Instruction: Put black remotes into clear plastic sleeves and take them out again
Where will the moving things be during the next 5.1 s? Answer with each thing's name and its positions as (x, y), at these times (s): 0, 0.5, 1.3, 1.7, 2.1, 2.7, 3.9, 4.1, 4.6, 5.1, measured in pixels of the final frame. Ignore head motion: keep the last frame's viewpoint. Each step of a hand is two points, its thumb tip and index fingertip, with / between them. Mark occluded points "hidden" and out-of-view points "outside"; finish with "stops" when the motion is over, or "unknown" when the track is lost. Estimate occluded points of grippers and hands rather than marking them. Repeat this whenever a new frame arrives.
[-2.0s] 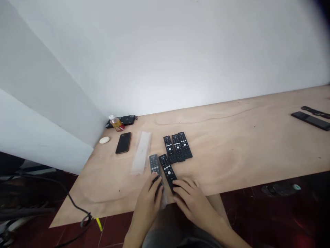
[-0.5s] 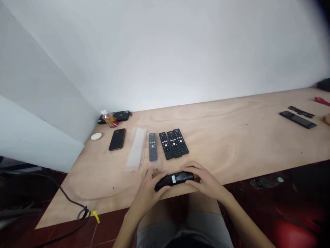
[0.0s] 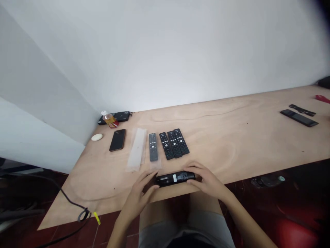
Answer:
black remote: (175, 178) (179, 179) (193, 179) (192, 177) (191, 178) (192, 177) (184, 178) (182, 177) (177, 177) (172, 178)
clear plastic sleeve: (137, 149) (137, 149) (152, 159) (153, 162) (151, 164) (152, 160) (163, 177) (160, 181) (181, 177) (174, 178)
left hand: (156, 184)/(159, 171) (165, 181)/(168, 172) (166, 174)/(167, 172) (169, 182)/(175, 173) (166, 181)/(173, 171) (166, 180)/(175, 172) (180, 184)/(184, 167) (175, 184)/(178, 169) (178, 183)/(181, 172) (156, 160)/(159, 157)
right hand: (188, 181)/(183, 170) (186, 183)/(180, 174) (198, 185)/(192, 177) (196, 185)/(191, 176) (194, 186)/(188, 177) (194, 184)/(187, 175) (196, 166)/(191, 158) (202, 168)/(197, 163) (202, 173)/(201, 170) (197, 187)/(179, 183)

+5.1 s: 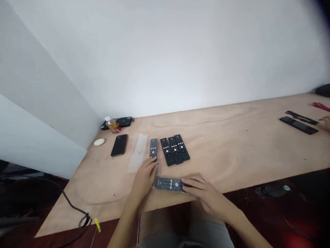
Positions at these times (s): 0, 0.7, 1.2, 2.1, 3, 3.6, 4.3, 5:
black remote: (173, 185) (161, 169) (159, 151) stops
black remote: (167, 152) (167, 152) (167, 152) (167, 152) (186, 181) (176, 183) stops
clear plastic sleeve: (174, 185) (162, 174) (160, 154) stops
left hand: (156, 166)/(160, 162) (153, 169)/(156, 166) (156, 168)/(158, 162) (150, 166)/(150, 181) (166, 185)/(165, 180) (166, 186)/(167, 180) (167, 190)/(169, 177) (166, 193)/(171, 180)
right hand: (197, 194)/(180, 190) (166, 188)/(158, 178) (164, 166)/(162, 156) (169, 168)/(165, 158) (197, 190)/(191, 175) (188, 176)/(182, 173) (187, 185)/(182, 173) (186, 186)/(181, 174)

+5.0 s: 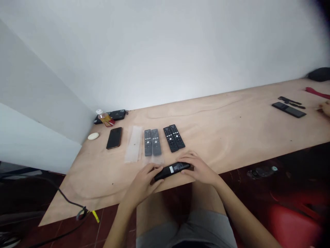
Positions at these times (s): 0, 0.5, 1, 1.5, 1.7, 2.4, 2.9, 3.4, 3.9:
black remote: (172, 169) (171, 169) (172, 168) (173, 170) (173, 168) (177, 166) (178, 165) (174, 171) (160, 176)
clear plastic sleeve: (134, 144) (134, 144) (134, 144) (134, 144) (134, 144) (141, 151) (142, 160) (153, 177) (162, 174)
left hand: (162, 179)/(167, 167) (153, 178)/(154, 167) (149, 181)/(149, 169) (163, 177)/(166, 165) (164, 175)/(167, 165) (150, 165)/(151, 167) (158, 174)/(163, 166) (175, 177)/(178, 161) (178, 173)/(181, 156)

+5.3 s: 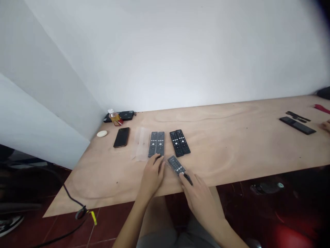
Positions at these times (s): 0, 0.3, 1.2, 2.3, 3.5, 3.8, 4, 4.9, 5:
black remote: (179, 170) (172, 155) (167, 144) stops
black remote: (176, 144) (176, 144) (192, 171) (175, 174) (180, 171) (180, 174) (181, 172) (183, 179) (180, 178)
clear plastic sleeve: (180, 172) (172, 158) (167, 148) stops
clear plastic sleeve: (141, 144) (141, 144) (141, 144) (141, 144) (140, 142) (141, 144) (149, 153) (152, 175) (155, 177)
left hand: (163, 163)/(164, 157) (163, 165)/(165, 157) (173, 177)/(175, 165) (169, 175)/(171, 170) (144, 162)/(146, 157) (140, 162)/(143, 160) (156, 168)/(156, 168) (167, 185)/(173, 172) (173, 183)/(177, 168)
right hand: (190, 186)/(179, 174) (176, 171)/(167, 158) (207, 182)/(200, 169) (190, 164)/(184, 162) (189, 169)/(185, 170) (185, 179)/(181, 165) (186, 179)/(181, 165) (189, 186)/(180, 174) (184, 185)/(176, 174)

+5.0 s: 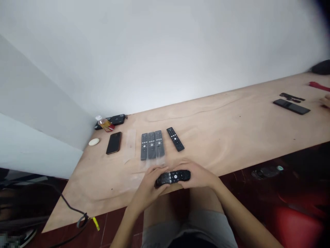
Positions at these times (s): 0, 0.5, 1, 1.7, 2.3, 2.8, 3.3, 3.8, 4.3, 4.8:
black remote: (173, 177) (163, 178) (174, 175) (181, 166) (167, 142) stops
black remote: (175, 139) (175, 139) (175, 139) (175, 139) (178, 143) (189, 176) (165, 178) (169, 174) stops
clear plastic sleeve: (147, 180) (153, 181) (179, 174) (183, 173) (168, 146) stops
left hand: (168, 183)/(169, 168) (171, 181)/(172, 165) (172, 182)/(174, 171) (162, 165)/(166, 158) (163, 165)/(165, 158) (161, 168)/(164, 164) (155, 185)/(156, 177) (158, 177)/(161, 170) (150, 181)/(153, 171) (164, 184)/(167, 172)
right hand: (179, 184)/(169, 174) (184, 173)/(177, 164) (204, 166)/(198, 164) (189, 178)/(178, 169) (178, 152)/(176, 145) (198, 184)/(188, 178) (175, 179)/(167, 176) (179, 170)/(174, 169) (179, 178)/(172, 171) (177, 180)/(170, 172)

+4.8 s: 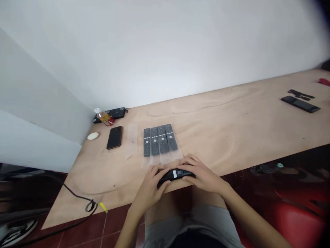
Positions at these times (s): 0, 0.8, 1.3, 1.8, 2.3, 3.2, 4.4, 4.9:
black remote: (175, 174) (178, 175) (178, 176) (179, 176) (181, 174) (182, 172) (184, 174) (185, 174)
clear plastic sleeve: (132, 141) (139, 155) (145, 161) (144, 168) (145, 171) (140, 172) (144, 169) (146, 170)
left hand: (169, 182)/(172, 169) (150, 173)/(151, 170) (155, 186)/(164, 176) (159, 182)/(162, 171) (161, 183)/(165, 175) (157, 182)/(159, 177) (158, 181)/(161, 178) (163, 183)/(170, 175)
right hand: (183, 178)/(175, 170) (184, 181)/(178, 170) (184, 181)/(178, 170) (185, 181)/(179, 170) (186, 181)/(180, 168) (187, 179)/(182, 166) (190, 179)/(184, 167) (191, 178)/(185, 168)

